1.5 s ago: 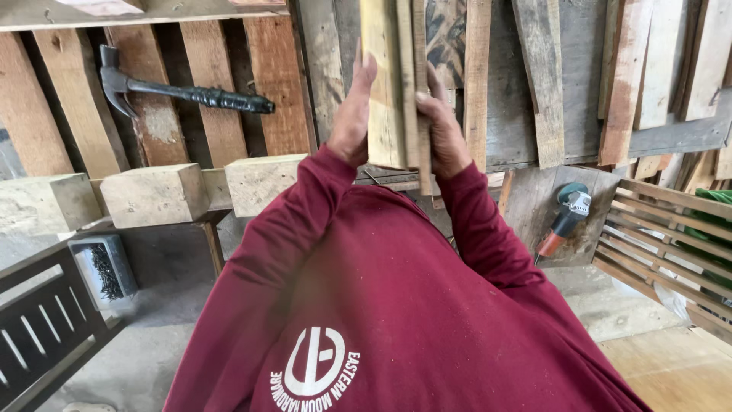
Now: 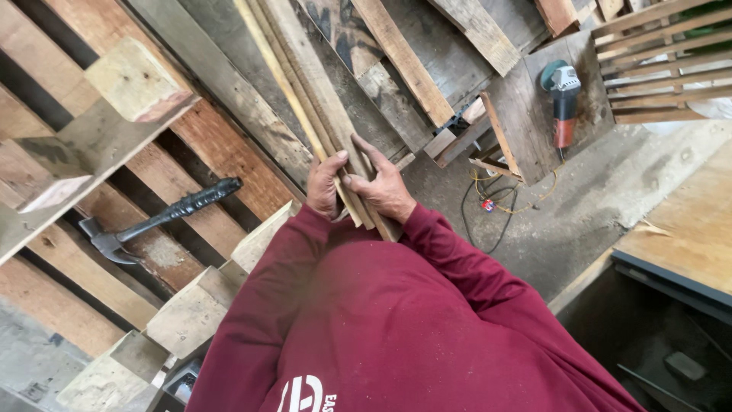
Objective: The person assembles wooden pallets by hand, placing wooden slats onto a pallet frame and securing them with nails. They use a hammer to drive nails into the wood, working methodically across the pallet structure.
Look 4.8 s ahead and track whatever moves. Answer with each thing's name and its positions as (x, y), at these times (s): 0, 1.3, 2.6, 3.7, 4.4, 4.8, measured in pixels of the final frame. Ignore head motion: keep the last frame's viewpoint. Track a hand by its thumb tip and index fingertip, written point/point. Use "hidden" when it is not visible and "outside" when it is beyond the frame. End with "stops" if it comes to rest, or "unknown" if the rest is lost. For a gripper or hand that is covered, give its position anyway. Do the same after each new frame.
wide pale slat with nail holes: (286, 92) outside hidden hidden (371, 19) (371, 19)
yellowish wooden slat: (295, 89) outside hidden hidden (349, 32) (349, 32)
long tan wooden slat: (318, 92) (417, 14) stops
dark weathered slat: (469, 21) outside (251, 256) (228, 278) hidden hidden
left hand: (341, 156)/(342, 137) (388, 10)/(357, 14) (247, 251)/(237, 288) (265, 242)/(270, 243) (424, 79)/(413, 73) (475, 44)/(463, 41)
right hand: (347, 180)/(355, 135) outside (322, 151)/(300, 145) (327, 204)/(291, 186) (495, 4)/(480, 17) outside

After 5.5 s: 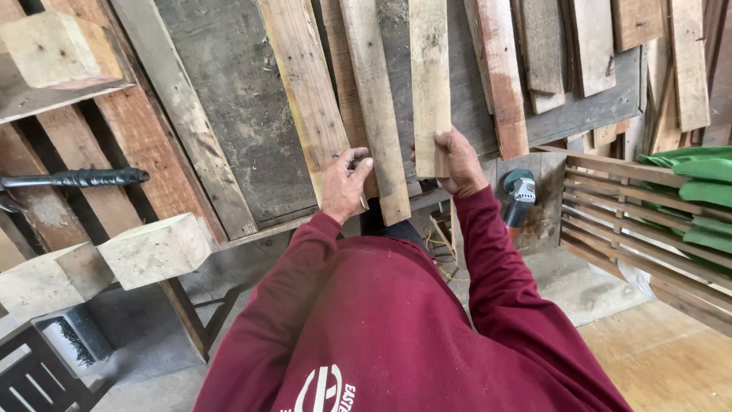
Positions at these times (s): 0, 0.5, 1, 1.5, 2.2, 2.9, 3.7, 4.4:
wide pale slat with nail holes: (304, 86) (307, 90) (285, 104) (227, 127) (207, 121) (203, 106) (235, 116) (223, 94)
yellowish wooden slat: (281, 86) (286, 91) (310, 104) (247, 125) (229, 111) (228, 96) (267, 110) (254, 88)
long tan wooden slat: (373, 97) (374, 136) (372, 125) (267, 129) (257, 108) (256, 93) (290, 108) (275, 88)
pale greenish-tan slat: (430, 80) (364, 76) (372, 114) (246, 131) (204, 132) (197, 124) (246, 138) (273, 103)
left hand: (370, 163)/(365, 152) (351, 146)/(284, 123) (327, 156)/(272, 118) (228, 165)/(227, 135) (142, 97)/(218, 97) (122, 74)/(208, 77) (225, 140)/(259, 124) (244, 173)/(256, 157)
right hand: (441, 135)/(427, 120) (365, 174)/(387, 137) (369, 168)/(371, 135) (251, 175)/(267, 141) (214, 80)/(218, 69) (224, 63)/(201, 54) (267, 124)/(268, 88) (319, 148)/(317, 133)

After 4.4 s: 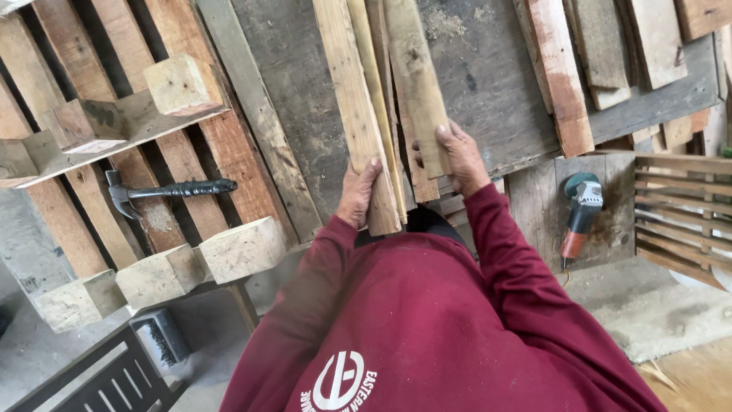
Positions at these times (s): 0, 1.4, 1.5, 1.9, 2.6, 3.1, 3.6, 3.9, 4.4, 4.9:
wide pale slat with nail holes: (352, 97) (413, 64) (412, 61) (420, 66) (398, 91) (370, 129) (353, 155) (356, 148) (371, 139) (381, 113)
yellowish wooden slat: (373, 92) (461, 33) (461, 28) (474, 33) (425, 67) (366, 142) (328, 196) (341, 184) (371, 156) (397, 116)
long tan wooden slat: (385, 92) (445, 46) (445, 42) (458, 49) (427, 80) (397, 127) (379, 152) (383, 148) (403, 134) (425, 110)
pale greenish-tan slat: (416, 80) (476, 118) stops
rough gray wooden slat: hidden (539, 29) (534, 24) (523, 30) (490, 54) (419, 123) (395, 145) (400, 144) (417, 133) (437, 109)
left hand: (376, 159)/(375, 152) (470, 148)/(442, 141) (472, 145)/(442, 136) (471, 127)/(451, 125) (407, 136)/(437, 134) (354, 142)/(405, 140) (333, 149)/(382, 141) (333, 146)/(386, 136) (376, 141)/(360, 124) (414, 142)/(375, 125)
right hand: (438, 128)/(429, 120) (528, 108)/(544, 93) (536, 97)/(562, 67) (541, 82)/(514, 79) (495, 102)/(481, 100) (442, 153)/(406, 169) (398, 178)/(380, 153) (415, 173)/(385, 161) (414, 175)/(397, 169) (445, 175)/(452, 134)

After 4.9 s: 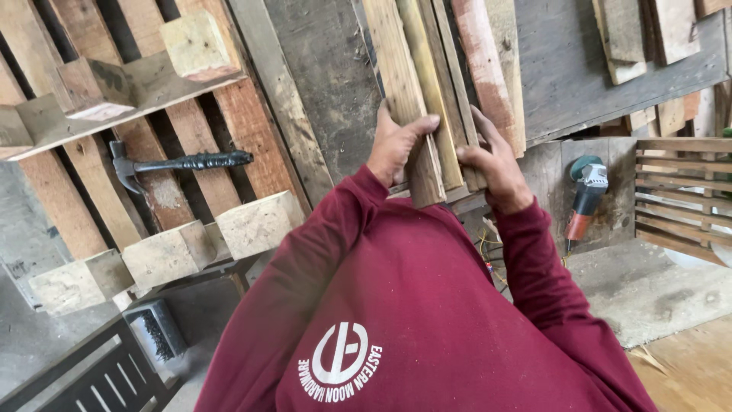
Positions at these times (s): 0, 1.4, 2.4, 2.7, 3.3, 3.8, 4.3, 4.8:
wide pale slat with nail holes: (398, 80) (408, 74) (366, 100) (228, 152) (224, 135) stops
yellowish wooden slat: (429, 80) (491, 156) stops
long tan wooden slat: (446, 80) (426, 73) (436, 75) (422, 27) (413, 53) (214, 196) (213, 264) (219, 258)
rough gray wooden slat: (460, 80) (438, 71) (436, 78) (415, 37) (407, 62) (174, 211) (163, 286) (149, 268)
left hand: (432, 115)/(387, 95) (407, 37)/(396, 12) (380, 166)/(380, 139) (267, 151)/(263, 135) (328, 215)/(324, 194) (326, 373)/(333, 351) (221, 293)/(181, 254) (194, 271)/(161, 245)
right hand: (464, 153)/(472, 110) (438, 69)/(403, 70) (445, 175)/(437, 161) (435, 159)/(425, 162) (431, 181)/(433, 135) (326, 239)/(289, 197) (296, 258)/(260, 217) (275, 252)/(244, 215)

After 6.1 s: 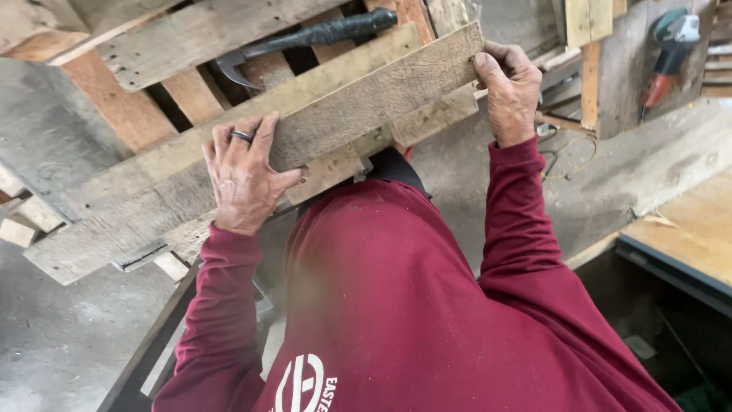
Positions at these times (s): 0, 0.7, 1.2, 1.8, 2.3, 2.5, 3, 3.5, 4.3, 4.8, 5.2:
rough gray wooden slat: (269, 149) (320, 151) (334, 147) (341, 147) (353, 120) (369, 115) (368, 168) stops
left hand: (298, 175)/(276, 115) (444, 124)/(439, 77) (436, 116)/(439, 71) (474, 103)/(479, 48) (485, 92)/(490, 37) (479, 86)/(486, 31) (518, 148)/(508, 131) (459, 163)/(446, 157) (326, 336)/(328, 328) stops
right hand: (481, 55)/(482, 47) (500, 71)/(499, 63) (501, 74)/(495, 67) (507, 73)/(501, 61) (514, 67)/(507, 57) (512, 62)/(503, 48) (507, 66)/(512, 59) (534, 29)/(529, 25) (313, 327)/(307, 329) (329, 310)/(320, 313) (327, 300)/(320, 304)

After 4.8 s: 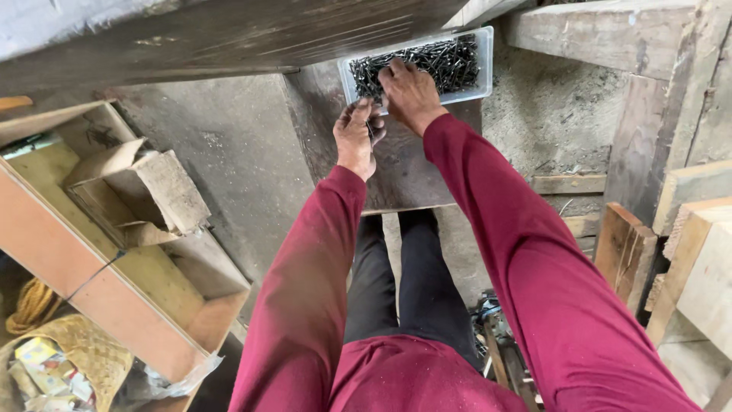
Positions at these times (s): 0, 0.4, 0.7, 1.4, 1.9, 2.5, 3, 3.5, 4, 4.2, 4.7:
handful of dark nails: (372, 124) (366, 126) (395, 102) (416, 93) (412, 106) (413, 110) (427, 103) (452, 113) (518, 241) (544, 303) outside
single steel nail: hidden hidden hidden hidden hidden hidden hidden hidden hidden (574, 325) outside
left hand: (365, 102)/(369, 105) (357, 99)/(362, 98) (385, 82)/(394, 80) (395, 58)/(413, 78) (400, 65)/(408, 88) (403, 74)/(418, 80) (423, 72)/(435, 74) (435, 67)/(457, 75) (546, 215)/(502, 246) (564, 280)/(553, 301) outside
right hand: (390, 96)/(389, 77) (404, 97)/(401, 80) (439, 91)/(442, 81) (466, 94)/(467, 79) (463, 75)/(461, 70) (451, 83)/(452, 72) (482, 100)/(484, 97) (464, 137)/(478, 118) (551, 234)/(547, 231) (592, 329)/(586, 323) outside

